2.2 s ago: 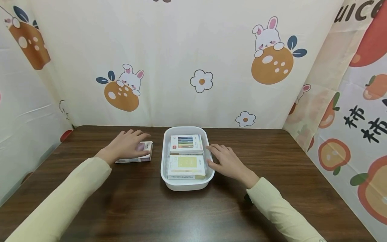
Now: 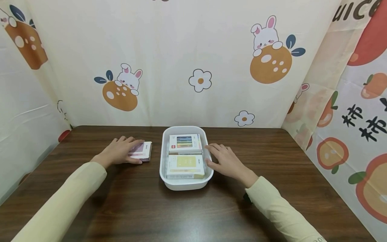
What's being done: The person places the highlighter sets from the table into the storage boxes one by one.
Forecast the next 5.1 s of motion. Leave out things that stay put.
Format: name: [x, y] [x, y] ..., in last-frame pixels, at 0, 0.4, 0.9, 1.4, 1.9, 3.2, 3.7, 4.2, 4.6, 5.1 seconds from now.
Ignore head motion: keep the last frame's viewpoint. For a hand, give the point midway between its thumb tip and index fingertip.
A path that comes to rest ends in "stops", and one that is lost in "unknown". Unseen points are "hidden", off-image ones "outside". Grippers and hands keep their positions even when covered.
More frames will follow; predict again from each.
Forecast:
purple and white highlighter set box: [134, 151] [135, 151] [136, 148] [140, 145] [145, 144] [168, 149] [179, 150] [186, 153] [186, 158] [187, 160]
left hand: [141, 153] [142, 153] [142, 149] [147, 147] [152, 147] [175, 152] [187, 153] [194, 155] [194, 160] [195, 162]

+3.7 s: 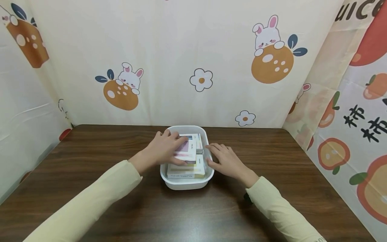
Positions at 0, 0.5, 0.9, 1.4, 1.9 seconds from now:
purple and white highlighter set box: [180, 150] [187, 152] [187, 157] stops
left hand: [187, 153] [195, 155] [195, 160] stops

